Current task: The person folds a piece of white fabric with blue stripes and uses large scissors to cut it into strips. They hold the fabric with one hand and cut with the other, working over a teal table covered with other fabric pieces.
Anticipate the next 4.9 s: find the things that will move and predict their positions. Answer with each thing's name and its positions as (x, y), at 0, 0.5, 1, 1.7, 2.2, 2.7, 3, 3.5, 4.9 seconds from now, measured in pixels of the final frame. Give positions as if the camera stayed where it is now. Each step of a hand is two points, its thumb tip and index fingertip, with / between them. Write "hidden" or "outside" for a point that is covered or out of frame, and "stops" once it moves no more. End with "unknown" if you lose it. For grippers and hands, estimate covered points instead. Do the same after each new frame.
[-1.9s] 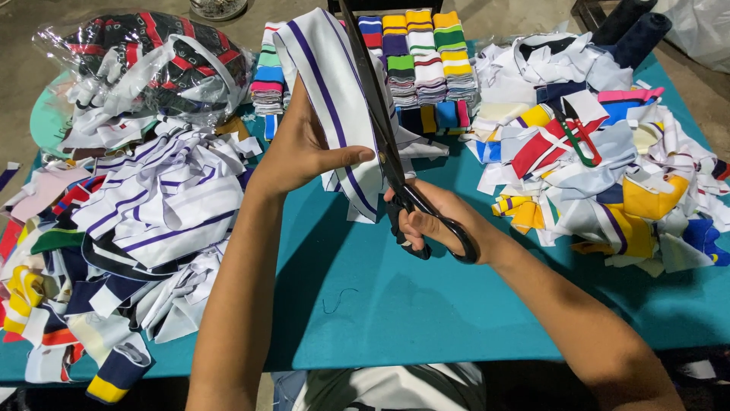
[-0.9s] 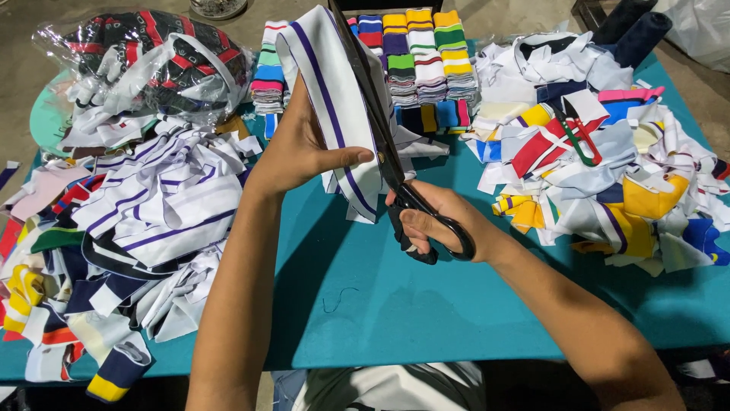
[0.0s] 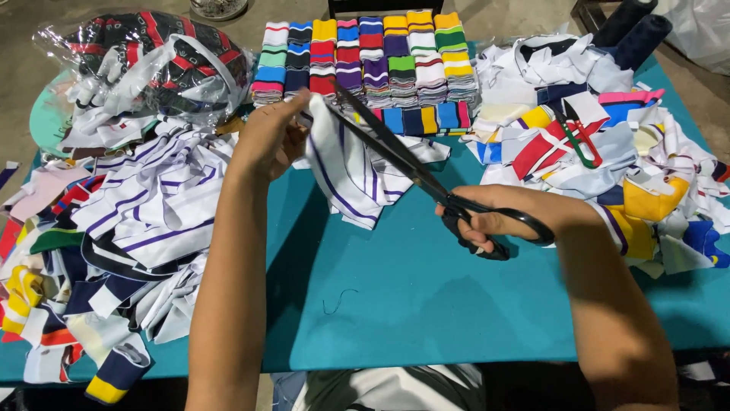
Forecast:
large black scissors: (427, 183) (445, 165) (440, 173) (432, 173) (411, 169) (401, 169) (394, 169) (392, 171) (384, 170)
white fabric with blue-purple stripes: (348, 166) (346, 166) (337, 144) (328, 117) (336, 119) (337, 135) (344, 127) (346, 128) (337, 108)
left hand: (312, 92)/(308, 113) (313, 91)/(312, 117) (284, 72)/(282, 79) (297, 85)/(269, 44) (323, 100)/(291, 47) (323, 96)/(313, 72) (333, 116)/(316, 59) (344, 108)/(319, 61) (346, 126)/(308, 56)
right hand: (473, 227)/(438, 226) (505, 211)/(445, 202) (505, 223)/(443, 214) (506, 233)/(433, 213) (461, 234)/(405, 199) (435, 233)/(405, 214) (424, 227)/(391, 200) (404, 232)/(392, 217) (390, 228)/(388, 215)

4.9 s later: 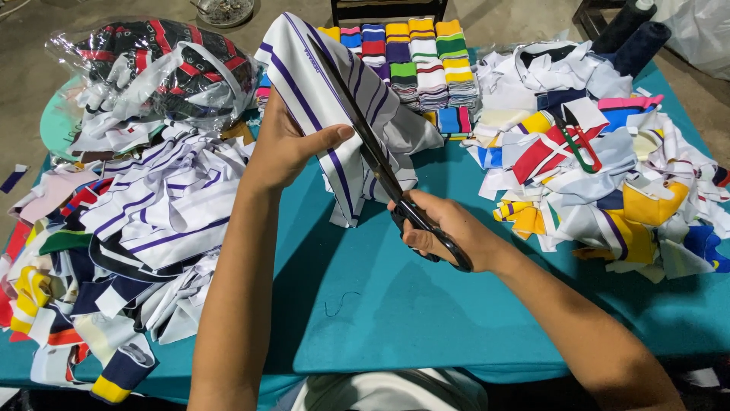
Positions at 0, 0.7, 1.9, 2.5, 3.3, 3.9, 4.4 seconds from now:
large black scissors: (386, 175) (387, 175) (388, 171) (388, 171) (403, 173) (447, 153) (423, 174)
white fabric with blue-purple stripes: (340, 114) (340, 117) (338, 114) (337, 114) (326, 124) (337, 159) (343, 163)
left hand: (348, 132)/(312, 64) (354, 146)/(326, 67) (343, 140)/(318, 68) (341, 140)/(314, 67) (315, 116)/(290, 62) (305, 119)/(308, 113) (319, 125)/(323, 129)
right hand: (391, 232)/(389, 219) (393, 243)/(385, 213) (394, 228)/(389, 209) (397, 227)/(392, 207) (437, 231)/(428, 228) (503, 201)/(470, 214) (474, 217)/(458, 232)

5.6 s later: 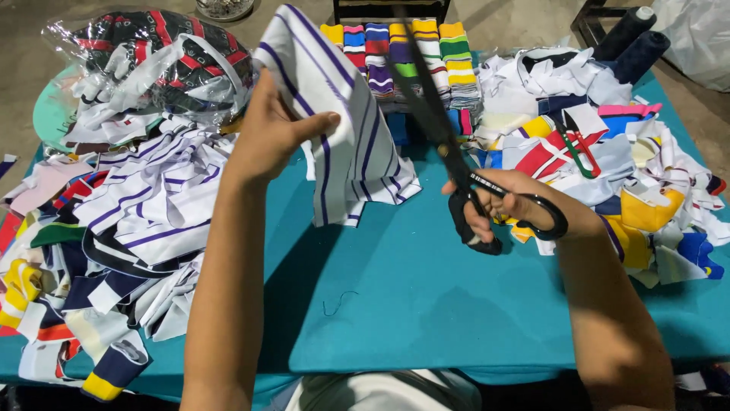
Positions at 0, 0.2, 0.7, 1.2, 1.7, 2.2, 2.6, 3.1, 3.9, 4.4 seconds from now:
large black scissors: (449, 152) (430, 178) (409, 177) (401, 171) (395, 173) (395, 173) (393, 174) (386, 176) stops
white fabric with blue-purple stripes: (344, 128) (327, 127) (334, 121) (343, 133) (339, 123) (341, 132) (342, 122) (336, 130) stops
left hand: (336, 124)/(306, 63) (310, 114)/(276, 58) (340, 134)/(325, 69) (354, 99)/(335, 61) (350, 124)/(326, 87) (349, 116)/(331, 66) (353, 133)/(328, 76) (352, 153)/(327, 79) (354, 149)/(332, 73) (354, 149)/(333, 72)
right hand: (508, 205)/(440, 192) (497, 229)/(434, 217) (453, 243)/(405, 210) (420, 237)/(403, 210) (406, 234)/(394, 200) (423, 240)/(388, 198) (403, 242)/(388, 197) (394, 243)/(385, 198) (401, 251)/(380, 204) (395, 245)/(382, 216)

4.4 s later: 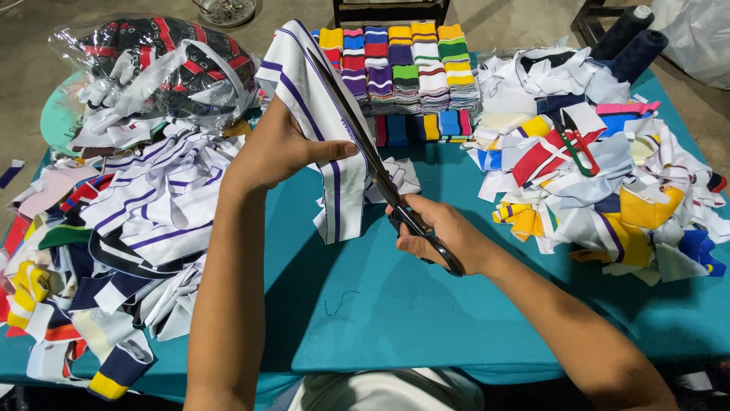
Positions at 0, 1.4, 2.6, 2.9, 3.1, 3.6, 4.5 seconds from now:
left hand: (354, 150)/(332, 75) (365, 154)/(335, 59) (358, 156)/(336, 73) (352, 149)/(328, 81) (327, 94)/(328, 76) (341, 117)/(318, 73) (358, 159)/(339, 71)
right hand: (396, 245)/(382, 216) (394, 241)/(383, 214) (387, 231)/(394, 237) (394, 238)/(386, 218) (410, 240)/(388, 211) (410, 251)/(382, 209) (409, 259)/(378, 196)

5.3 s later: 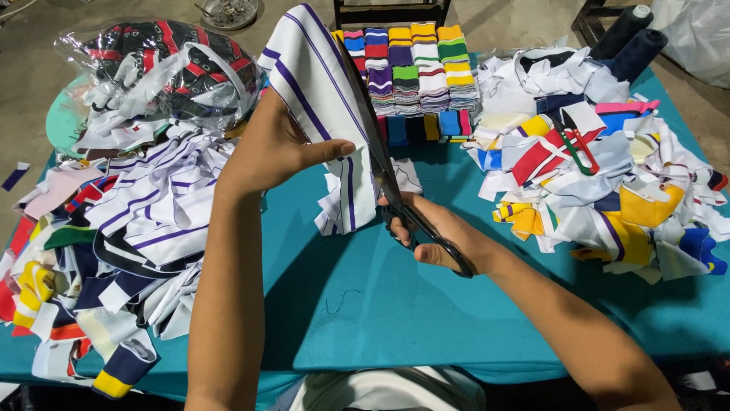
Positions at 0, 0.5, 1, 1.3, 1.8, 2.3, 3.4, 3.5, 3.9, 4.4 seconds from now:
white fabric with blue-purple stripes: (335, 116) (331, 115) (322, 113) (321, 113) (321, 113) (333, 119) (336, 122) (336, 121) (335, 121) (346, 125)
left hand: (349, 148)/(316, 61) (342, 143)/(315, 65) (329, 141)/(301, 61) (331, 140)/(301, 60) (330, 140)/(298, 63) (348, 152)/(328, 80) (349, 134)/(322, 57) (346, 137)/(320, 71) (346, 139)/(320, 62) (361, 148)/(335, 77)
right hand: (417, 254)/(379, 202) (403, 243)/(380, 211) (398, 243)/(382, 213) (396, 243)/(383, 213) (392, 237)/(384, 212) (396, 243)/(384, 208) (394, 233)/(389, 210) (393, 233)/(389, 210) (393, 235)/(387, 213) (394, 243)/(386, 204)

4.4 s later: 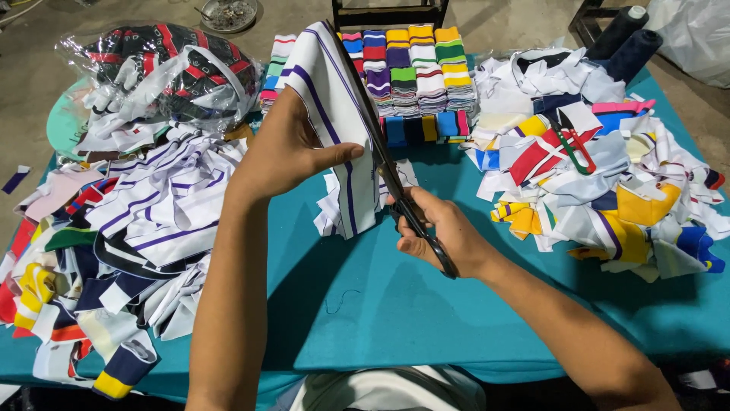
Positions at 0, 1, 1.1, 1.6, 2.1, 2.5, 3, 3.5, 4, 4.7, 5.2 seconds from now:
large black scissors: (390, 176) (390, 175) (390, 175) (392, 174) (394, 172) (399, 174) (427, 201) (401, 235) stops
white fabric with blue-purple stripes: (344, 126) (342, 127) (342, 127) (340, 128) (339, 128) (334, 127) (291, 137) (316, 167) (351, 149) (388, 178) (386, 174)
left hand: (360, 148)/(333, 78) (354, 147)/(327, 94) (354, 146)/(329, 91) (351, 147)/(329, 83) (351, 147)/(333, 83) (338, 145)/(311, 90) (243, 73)/(216, 51) (297, 86)/(298, 112) (347, 111)/(358, 92) (372, 133)/(374, 158) (342, 94)/(369, 116)
right hand: (393, 243)/(385, 204) (390, 232)/(391, 208) (390, 232)/(391, 208) (392, 231)/(394, 210) (393, 229)/(399, 208) (414, 240)/(403, 210) (463, 246)/(438, 188) (456, 257)/(421, 215) (424, 193)/(424, 161) (424, 153)/(417, 141) (460, 118)/(445, 112)

